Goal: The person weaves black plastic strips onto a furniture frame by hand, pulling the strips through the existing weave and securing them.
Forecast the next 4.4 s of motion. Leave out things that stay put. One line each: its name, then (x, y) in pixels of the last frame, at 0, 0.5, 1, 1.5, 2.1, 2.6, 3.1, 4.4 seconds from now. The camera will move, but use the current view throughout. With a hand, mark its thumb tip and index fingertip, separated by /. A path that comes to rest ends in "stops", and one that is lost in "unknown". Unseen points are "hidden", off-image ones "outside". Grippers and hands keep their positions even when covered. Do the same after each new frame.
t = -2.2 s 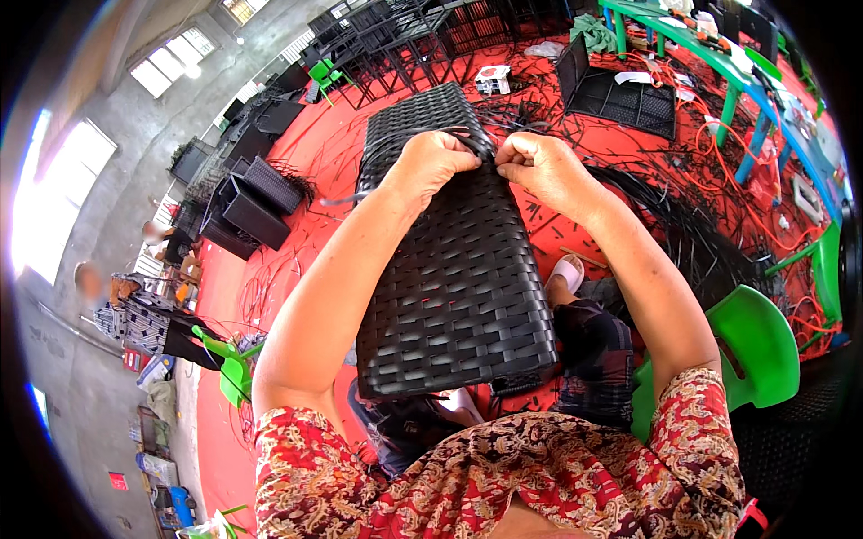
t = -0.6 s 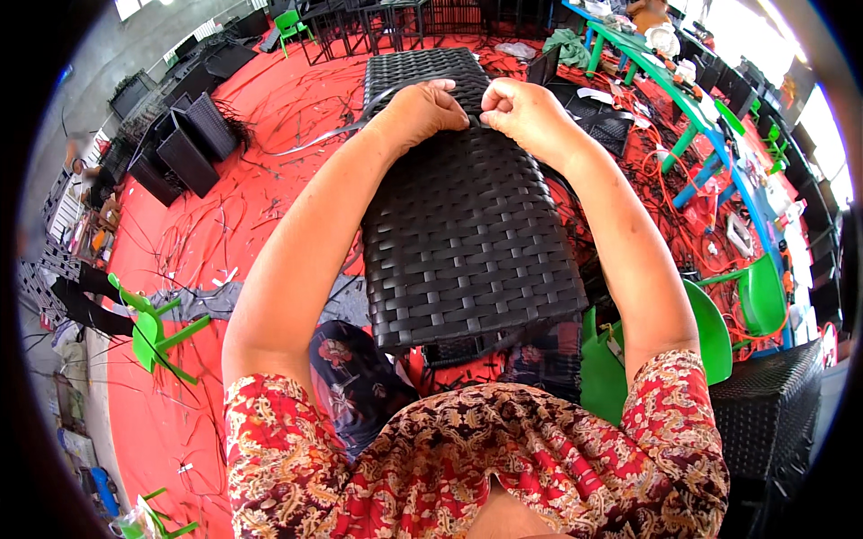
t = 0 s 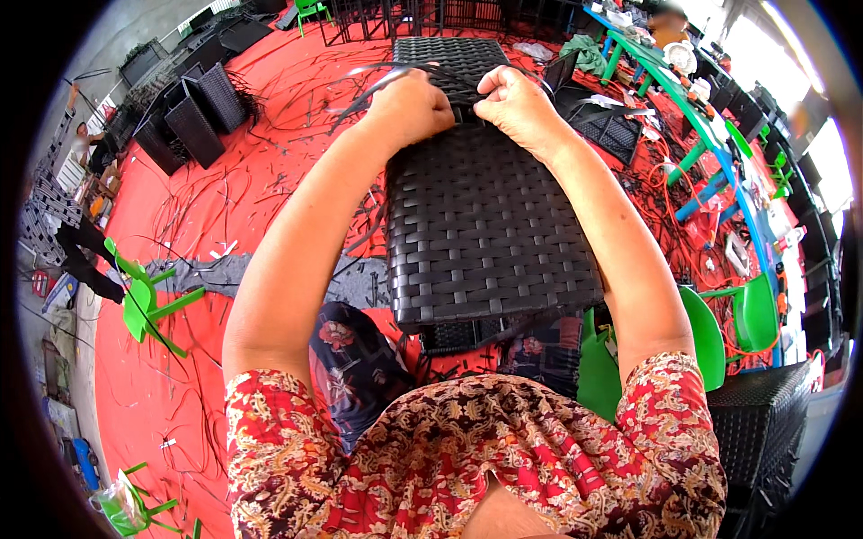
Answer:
black woven furniture frame: (479, 202) (479, 195) (480, 193) (465, 202) (471, 201) (455, 203) (431, 213) (429, 218)
black plastic weaving strip: (465, 115) (462, 110) (435, 91) (436, 112) (431, 119) (409, 104) (429, 107) (431, 126)
left hand: (448, 118)/(445, 112) (453, 113)/(451, 117) (431, 84)/(435, 88) (418, 123)/(416, 120) (424, 120)/(426, 124) (395, 104)/(398, 110) (415, 117)/(422, 114) (413, 131)/(420, 117)
right hand: (475, 106)/(480, 93) (471, 113)/(478, 105) (442, 86)/(445, 94) (445, 107)/(454, 108) (436, 117)/(441, 119) (422, 102)/(421, 105) (435, 94)/(440, 97) (402, 77)/(413, 82)

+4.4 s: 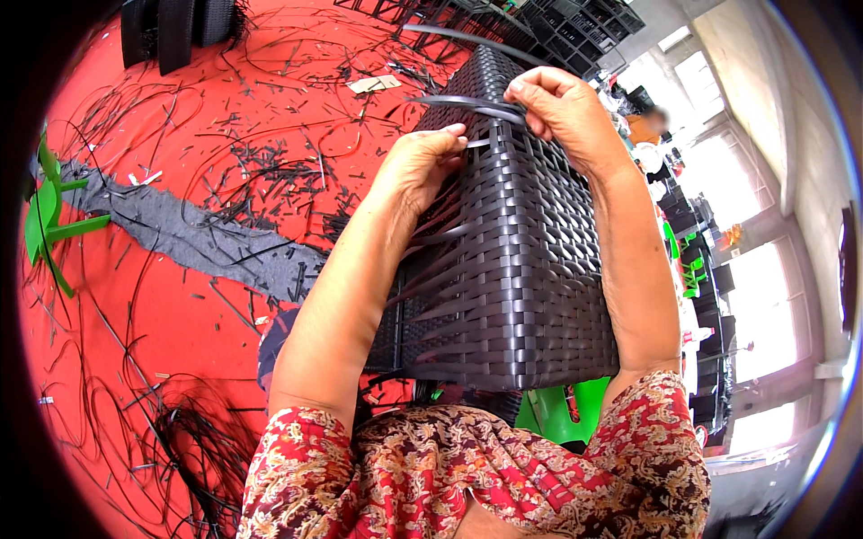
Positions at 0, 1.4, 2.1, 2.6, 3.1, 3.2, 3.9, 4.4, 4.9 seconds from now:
black woven furniture frame: (506, 249) (477, 250) (478, 247) (481, 241) (486, 242) (488, 241) (507, 220) stops
black plastic weaving strip: (477, 143) (483, 156) (488, 148) (481, 152) (484, 160) (487, 161) (475, 263) (372, 197) (596, 163)
left hand: (462, 139)/(466, 128) (472, 157)/(480, 159) (485, 152)/(484, 150) (484, 149)/(477, 142) (481, 160)/(486, 151) (488, 165)/(492, 160) (321, 236)/(317, 235) (280, 311)/(283, 304) (394, 89)/(424, 87)
right hand: (508, 90)/(506, 100) (484, 139)/(508, 145) (466, 114)/(486, 125) (482, 145)/(503, 149) (483, 147)/(500, 146) (487, 150)/(504, 148) (570, 371)/(565, 344) (594, 219)/(586, 205) (618, 130)/(603, 131)

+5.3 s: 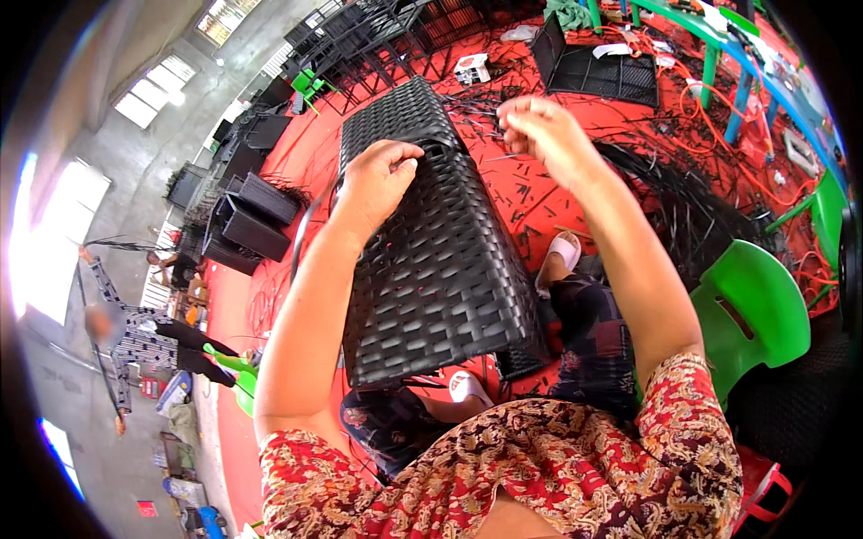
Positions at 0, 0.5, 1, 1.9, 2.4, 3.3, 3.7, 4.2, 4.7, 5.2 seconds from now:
black woven furniture frame: (429, 243) (419, 272) (419, 270) (413, 271) (430, 258) (428, 252) (428, 254) (425, 254) (425, 246) (419, 256)
black plastic weaving strip: (496, 155) (425, 176) (435, 191) (428, 194) (426, 200) (423, 199) (428, 198) (428, 194) (425, 179) (410, 173)
left hand: (407, 168)/(410, 158) (373, 209)/(393, 184) (362, 212)/(384, 186) (358, 217)/(380, 190) (347, 223)/(366, 198) (354, 231)/(381, 195) (351, 237)/(381, 201) (353, 232)/(383, 191) (376, 208)/(390, 165) (385, 216)/(396, 172)
right hand: (507, 113)/(495, 115) (446, 184)/(435, 169) (452, 194)/(445, 194) (441, 193)/(441, 202) (448, 204)/(437, 202) (437, 208)/(436, 199) (445, 210)/(435, 191) (445, 203)/(447, 198) (433, 181)/(427, 174) (424, 176)/(421, 169)

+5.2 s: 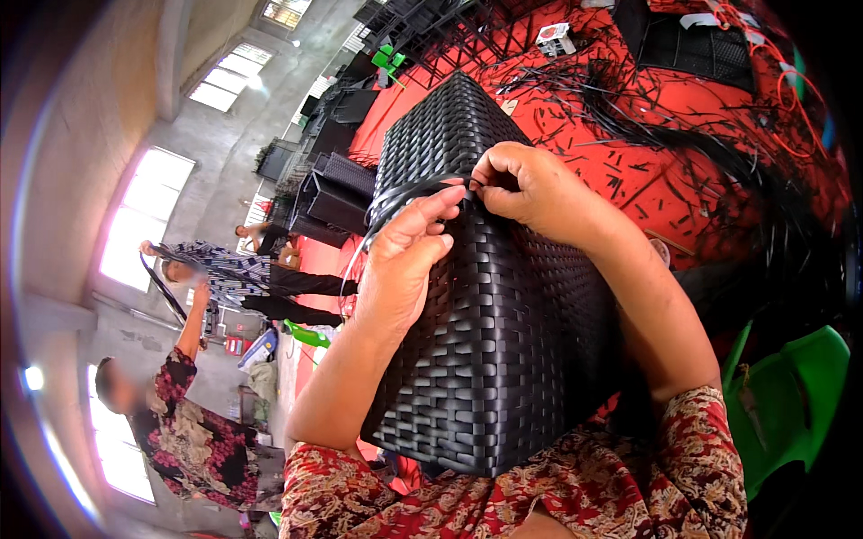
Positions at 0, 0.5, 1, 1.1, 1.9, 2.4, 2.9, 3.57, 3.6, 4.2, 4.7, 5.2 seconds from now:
black woven furniture frame: (479, 283) (517, 294) (524, 284) (523, 280) (519, 259) (509, 269) (477, 275) (476, 282) stops
black plastic weaving strip: (469, 193) (545, 168) (530, 155) (531, 147) (507, 130) (502, 136) (465, 181) (439, 208) (440, 209) (435, 209) (436, 215) (486, 214)
left hand: (442, 242)/(453, 193) (523, 206)/(535, 184) (526, 189)/(531, 163) (524, 179)/(530, 156) (501, 153)/(504, 141) (488, 172)/(495, 157) (446, 198)/(459, 177) (398, 229)/(403, 199) (398, 230)/(404, 200) (397, 220)/(400, 197) (385, 225)/(379, 200) (436, 241)/(446, 212)
right hand: (485, 196)/(483, 186) (551, 176)/(539, 174) (537, 162)/(541, 160) (535, 150)/(537, 151) (500, 125)/(511, 130) (506, 128)/(505, 130) (466, 165)/(481, 166) (517, 199)/(506, 198) (515, 202)/(504, 200) (493, 216)/(490, 210) (499, 230)/(501, 224) (510, 237)/(504, 216)

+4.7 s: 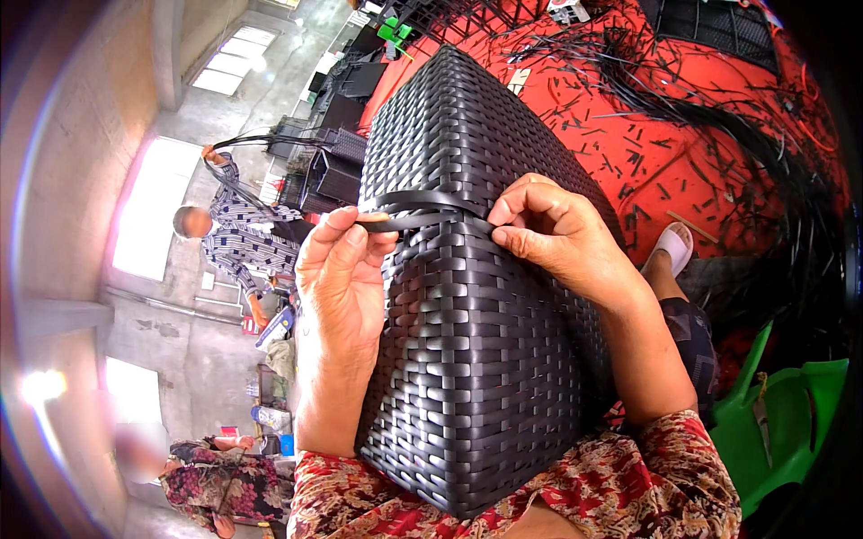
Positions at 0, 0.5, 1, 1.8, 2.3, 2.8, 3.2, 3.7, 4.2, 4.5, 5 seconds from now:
black woven furniture frame: (472, 290) (471, 298) (476, 289) (463, 292) (450, 295) (444, 306) (440, 310) (434, 307) (463, 264) (468, 253) (450, 282)
black plastic weaving strip: (418, 221) (480, 218) hidden hidden hidden hidden hidden hidden hidden hidden hidden
left hand: (356, 237)/(349, 206) (420, 252)/(430, 218) (421, 272)/(433, 236) (375, 335)/(359, 296) (370, 360)/(367, 319) (373, 375)/(380, 345) (388, 369)/(392, 336) (409, 335)/(382, 285) (472, 240)/(462, 216) (485, 232)/(485, 213) (435, 240)/(444, 230)
right hand: (497, 236)/(500, 227) (510, 246)/(502, 221) (492, 311)/(494, 252) (414, 406)/(400, 346) (400, 410)/(379, 351) (418, 423)/(395, 378) (429, 345)/(408, 312) (435, 322)/(413, 288) (485, 174)/(478, 163) (462, 146)/(465, 135) (421, 203)/(436, 181)

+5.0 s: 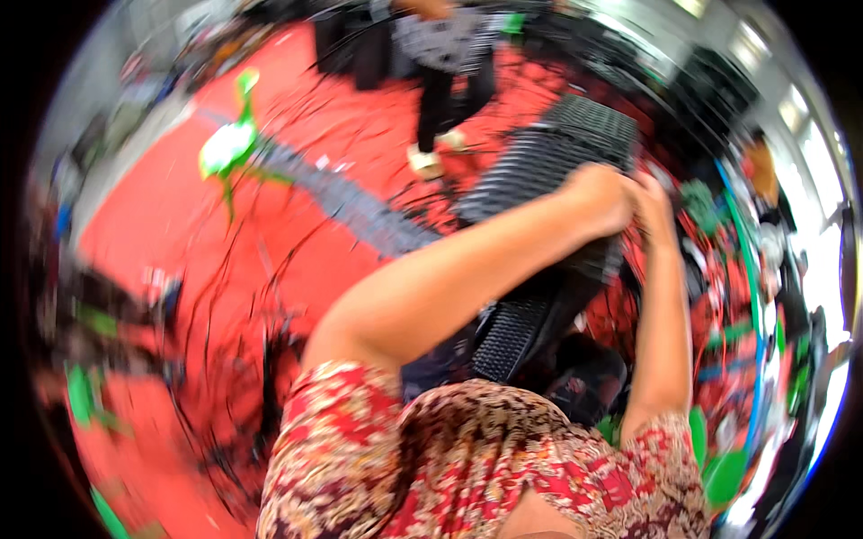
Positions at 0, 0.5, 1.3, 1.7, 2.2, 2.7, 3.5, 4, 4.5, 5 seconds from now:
black woven furniture frame: (553, 222) (589, 223) (631, 228) (624, 230) (615, 221) (624, 238) (637, 252) (624, 252) (613, 257) (628, 259)
black plastic weaving strip: hidden (622, 193) (642, 206) (647, 203) (651, 208) (668, 223) (765, 179) (724, 268) (683, 326) (634, 290)
left hand: (624, 207)/(615, 204) (617, 187)/(622, 179) (627, 214)/(641, 201) (629, 217)/(642, 202) (646, 229)/(656, 214) (667, 275)/(674, 243) (655, 228)/(664, 222) (645, 217)/(654, 214) (637, 208)/(635, 201) (644, 203)/(635, 193)
right hand: (624, 180)/(623, 178) (610, 198)/(630, 195) (642, 222)/(647, 212) (649, 219)/(654, 208) (655, 214)/(655, 210) (673, 228)/(674, 232) (819, 241)/(810, 232) unknown

